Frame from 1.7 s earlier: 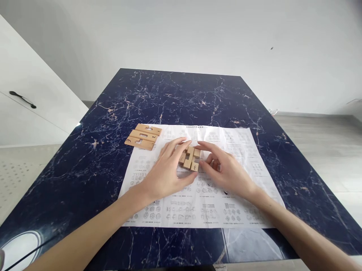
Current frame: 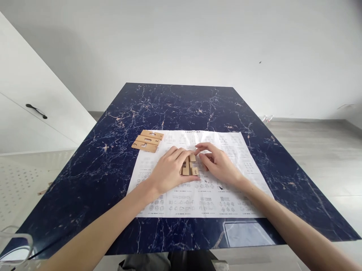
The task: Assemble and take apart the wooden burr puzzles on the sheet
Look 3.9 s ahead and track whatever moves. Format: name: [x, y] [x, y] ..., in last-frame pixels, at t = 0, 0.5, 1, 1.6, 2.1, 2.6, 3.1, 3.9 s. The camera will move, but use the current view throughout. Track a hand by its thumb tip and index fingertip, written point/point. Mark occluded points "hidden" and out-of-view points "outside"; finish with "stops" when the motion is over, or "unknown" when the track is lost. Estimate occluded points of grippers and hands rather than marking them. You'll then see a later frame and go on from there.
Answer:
small notched wooden block: [186, 166] [158, 181] [137, 172] [127, 180] [129, 179] [132, 178] [129, 177] [125, 176]
small notched wooden block: [191, 166] [163, 176] [141, 168] [133, 176] [134, 176] [135, 177] [133, 179] [130, 183]
small notched wooden block: [194, 164] [167, 172] [146, 163] [141, 165] [141, 164] [141, 162] hidden hidden
left hand: [203, 181]/[195, 155] [175, 182]/[165, 160] [153, 163]/[137, 152] [134, 181]/[119, 160] [136, 177]/[122, 159] [147, 166]/[131, 149] [163, 143]/[142, 126] [177, 143]/[157, 130]
right hand: [201, 155]/[195, 149] [200, 160]/[195, 158] [199, 200]/[191, 195] [246, 195]/[235, 190] [242, 194]/[234, 191] [240, 193]/[234, 190] [243, 192]/[236, 189] [242, 190]/[236, 188]

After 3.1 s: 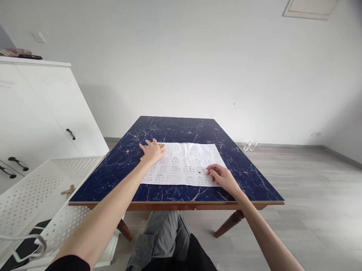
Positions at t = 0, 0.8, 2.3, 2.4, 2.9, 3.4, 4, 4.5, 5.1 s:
flat wooden slat with side notch: hidden hidden hidden hidden [159, 148] hidden hidden [184, 173] [177, 177]
flat slotted wooden slat: hidden hidden hidden hidden [162, 147] [180, 154] [189, 165] [187, 168] [183, 174]
flat slotted wooden slat: [161, 146] [162, 145] [164, 147] [164, 147] [165, 146] [183, 155] [191, 163] [192, 165] [191, 173]
left hand: [166, 149]/[153, 139] [174, 150]/[162, 143] [168, 148]/[159, 140] [169, 148]/[159, 140] [176, 151]/[166, 143] [194, 165]/[186, 151] [196, 180]/[195, 164] [191, 179]/[187, 158] [184, 184]/[184, 163]
right hand: [209, 170]/[208, 172] [209, 170]/[208, 171] [210, 170]/[208, 171] [210, 170]/[208, 171] [209, 170]/[208, 171] [210, 170]/[208, 171] [203, 169]/[201, 168] [192, 171]/[185, 157] [191, 183]/[186, 165]

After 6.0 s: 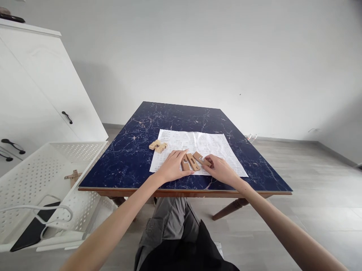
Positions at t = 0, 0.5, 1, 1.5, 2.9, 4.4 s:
flat wooden slat with side notch: [186, 165] [185, 163] [184, 162] [180, 156] [186, 155] [186, 158]
flat slotted wooden slat: [193, 162] [193, 162] [193, 162] [191, 160] [193, 151] [191, 154]
left hand: [195, 173]/[190, 150] [194, 172]/[188, 150] [190, 171]/[188, 150] [183, 161]/[179, 157] [184, 156]/[181, 166] [181, 157]/[178, 167]
right hand: [204, 166]/[204, 163] [204, 165]/[204, 161] [202, 162]/[202, 161] [193, 164]/[195, 161] [197, 158]/[195, 162] [196, 166]/[191, 151]

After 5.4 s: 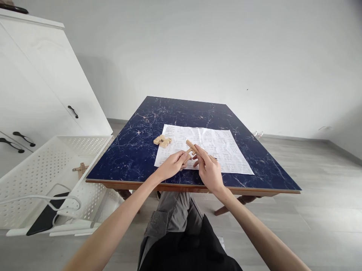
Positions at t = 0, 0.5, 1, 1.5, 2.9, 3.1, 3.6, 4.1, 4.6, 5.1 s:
right hand: [200, 158]/[195, 146] [200, 159]/[194, 146] [201, 159]/[195, 145] [196, 161]/[189, 149] [196, 162]/[194, 157] [197, 163]/[195, 162] stops

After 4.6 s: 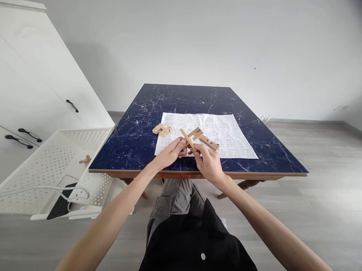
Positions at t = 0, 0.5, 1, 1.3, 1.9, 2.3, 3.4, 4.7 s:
flat wooden slat with side notch: [193, 135] [193, 136] [192, 135] [192, 136] [186, 134] [185, 134] [183, 132] [182, 138]
flat slotted wooden slat: [209, 142] [209, 142] [209, 142] [209, 142] [208, 143] [206, 142] [198, 136] [189, 141]
left hand: [189, 140]/[186, 149] [189, 141]/[188, 148] [188, 140]/[186, 149] [188, 140]/[185, 149] [185, 138]/[183, 147] [183, 137]/[181, 148] [185, 142]/[186, 143] [192, 149]/[191, 151]
right hand: [195, 151]/[192, 152] [195, 151]/[192, 150] [193, 150]/[192, 150] [193, 150]/[192, 150] [211, 145]/[214, 141] [208, 146]/[211, 146] [202, 142]/[201, 142] [185, 147]/[188, 155]

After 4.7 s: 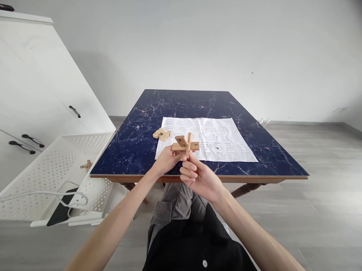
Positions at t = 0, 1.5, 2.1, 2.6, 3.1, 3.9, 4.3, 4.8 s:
flat wooden slat with side notch: [182, 142] [210, 127] [242, 126] stops
flat slotted wooden slat: [186, 147] [211, 132] [244, 127] stops
flat slotted wooden slat: [189, 145] [213, 129] [245, 126] [241, 124] stops
small notched wooden block: [158, 133] [158, 133] [158, 133] [158, 133] [158, 133] [174, 136] [182, 138] [179, 138]
small notched wooden block: [163, 135] [163, 135] [163, 135] [163, 135] [162, 135] [177, 134] [183, 135] [183, 139]
small notched wooden block: [166, 136] [166, 136] [166, 136] [166, 136] [164, 135] [179, 130] [183, 132] [185, 141]
left hand: [192, 153]/[191, 155] [193, 155]/[194, 154] [192, 155]/[193, 158] [191, 154]/[193, 160] [165, 138]/[163, 129] [181, 136]/[178, 125] [186, 140]/[185, 130] [178, 143]/[178, 137]
right hand: [185, 151]/[188, 159] [210, 134]/[206, 146] [242, 126]/[242, 134] [219, 126]/[226, 137] [192, 124]/[199, 134] [192, 125]/[198, 134] [192, 126]/[198, 134] [188, 136]/[186, 133]

